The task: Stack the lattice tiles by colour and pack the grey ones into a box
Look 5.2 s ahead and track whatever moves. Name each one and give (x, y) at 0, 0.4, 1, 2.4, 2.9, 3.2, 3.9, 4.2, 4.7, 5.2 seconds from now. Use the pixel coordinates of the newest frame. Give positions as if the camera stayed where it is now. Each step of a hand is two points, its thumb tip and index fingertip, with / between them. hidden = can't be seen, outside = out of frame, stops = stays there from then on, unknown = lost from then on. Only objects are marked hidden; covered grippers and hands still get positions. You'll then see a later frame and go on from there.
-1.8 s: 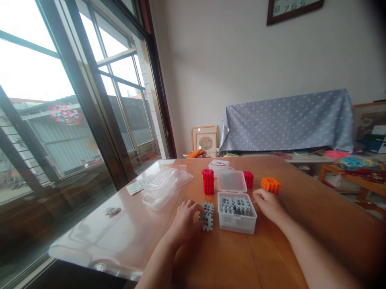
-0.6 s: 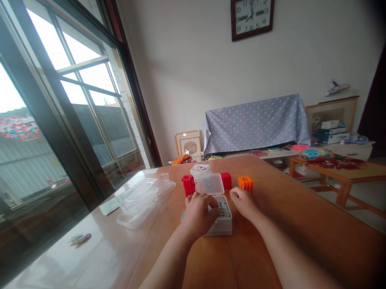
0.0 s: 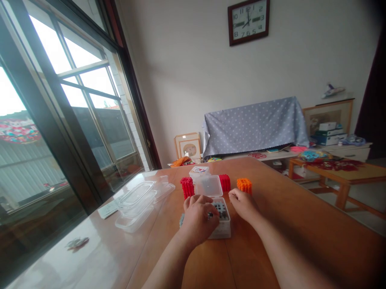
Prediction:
grey lattice tile: (211, 214) (210, 213) (211, 214) (216, 212) (221, 214) (220, 214) (218, 212) (217, 212) (216, 210) (210, 210)
left hand: (216, 218)/(220, 218) (217, 215)/(220, 215) (216, 217)/(220, 216) (221, 216)/(225, 218) (220, 214)/(226, 215) (218, 218)/(224, 218) (219, 219)/(223, 220) (215, 210)/(220, 211) (213, 206)/(217, 209) (207, 204)/(210, 209)

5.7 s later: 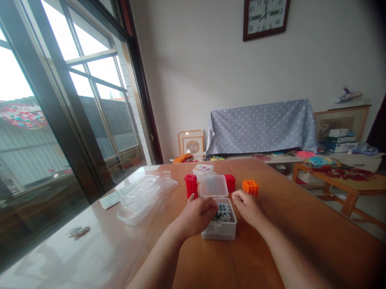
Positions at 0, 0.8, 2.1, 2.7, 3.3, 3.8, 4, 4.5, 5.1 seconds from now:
grey lattice tile: (218, 214) (221, 211) (222, 212) (223, 212) (222, 211) (224, 208) (226, 200) (222, 198) (223, 201)
left hand: (214, 210)/(217, 215) (212, 220)/(219, 221) (211, 218)/(220, 219) (211, 216)/(219, 216) (208, 208)/(215, 212) (204, 205)/(210, 209) (204, 205)/(209, 208) stops
right hand: (235, 198)/(232, 199) (229, 216)/(226, 216) (229, 214)/(232, 217) (229, 214)/(232, 218) (229, 214)/(232, 218) (232, 201)/(234, 208) (235, 194)/(234, 199) (231, 193)/(227, 193) (231, 193)/(227, 193)

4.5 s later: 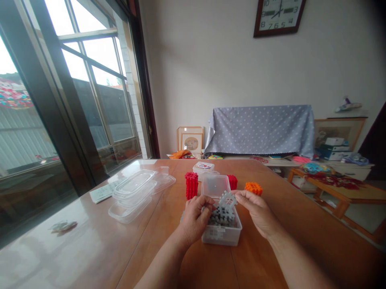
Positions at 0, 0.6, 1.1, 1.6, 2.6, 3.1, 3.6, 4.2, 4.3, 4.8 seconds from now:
grey lattice tile: (227, 201) (229, 204) (225, 205) (222, 211) (216, 212) (215, 212) (217, 213) (221, 213) (224, 214) (225, 213)
left hand: (210, 207)/(214, 208) (209, 205)/(213, 207) (216, 209)/(221, 206) (214, 208)/(218, 200) (207, 201)/(209, 210) (206, 198)/(209, 209) (208, 200)/(206, 215) (211, 207)/(215, 219) (211, 208)/(215, 220) (215, 210)/(214, 222)
right hand: (238, 195)/(233, 195) (239, 196)/(233, 195) (232, 196)/(226, 197) (224, 212)/(224, 196) (225, 209)/(226, 214) (223, 213)/(220, 214) (228, 220)/(226, 221) (230, 212)/(231, 218) (234, 206)/(234, 213) (230, 200)/(229, 201)

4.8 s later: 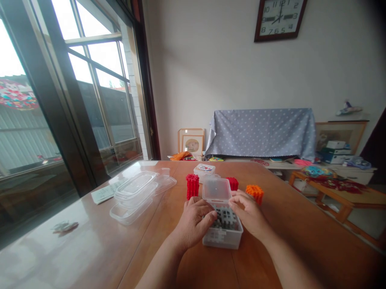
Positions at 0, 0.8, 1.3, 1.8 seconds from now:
grey lattice tile: (227, 216) (223, 216) (216, 217) (216, 217)
left hand: (217, 213)/(216, 224) (211, 207)/(214, 220) (187, 191)/(195, 202) (198, 222)/(192, 212)
right hand: (232, 203)/(231, 203) (231, 214)/(226, 212) (231, 224)/(226, 219) (230, 221)/(226, 216)

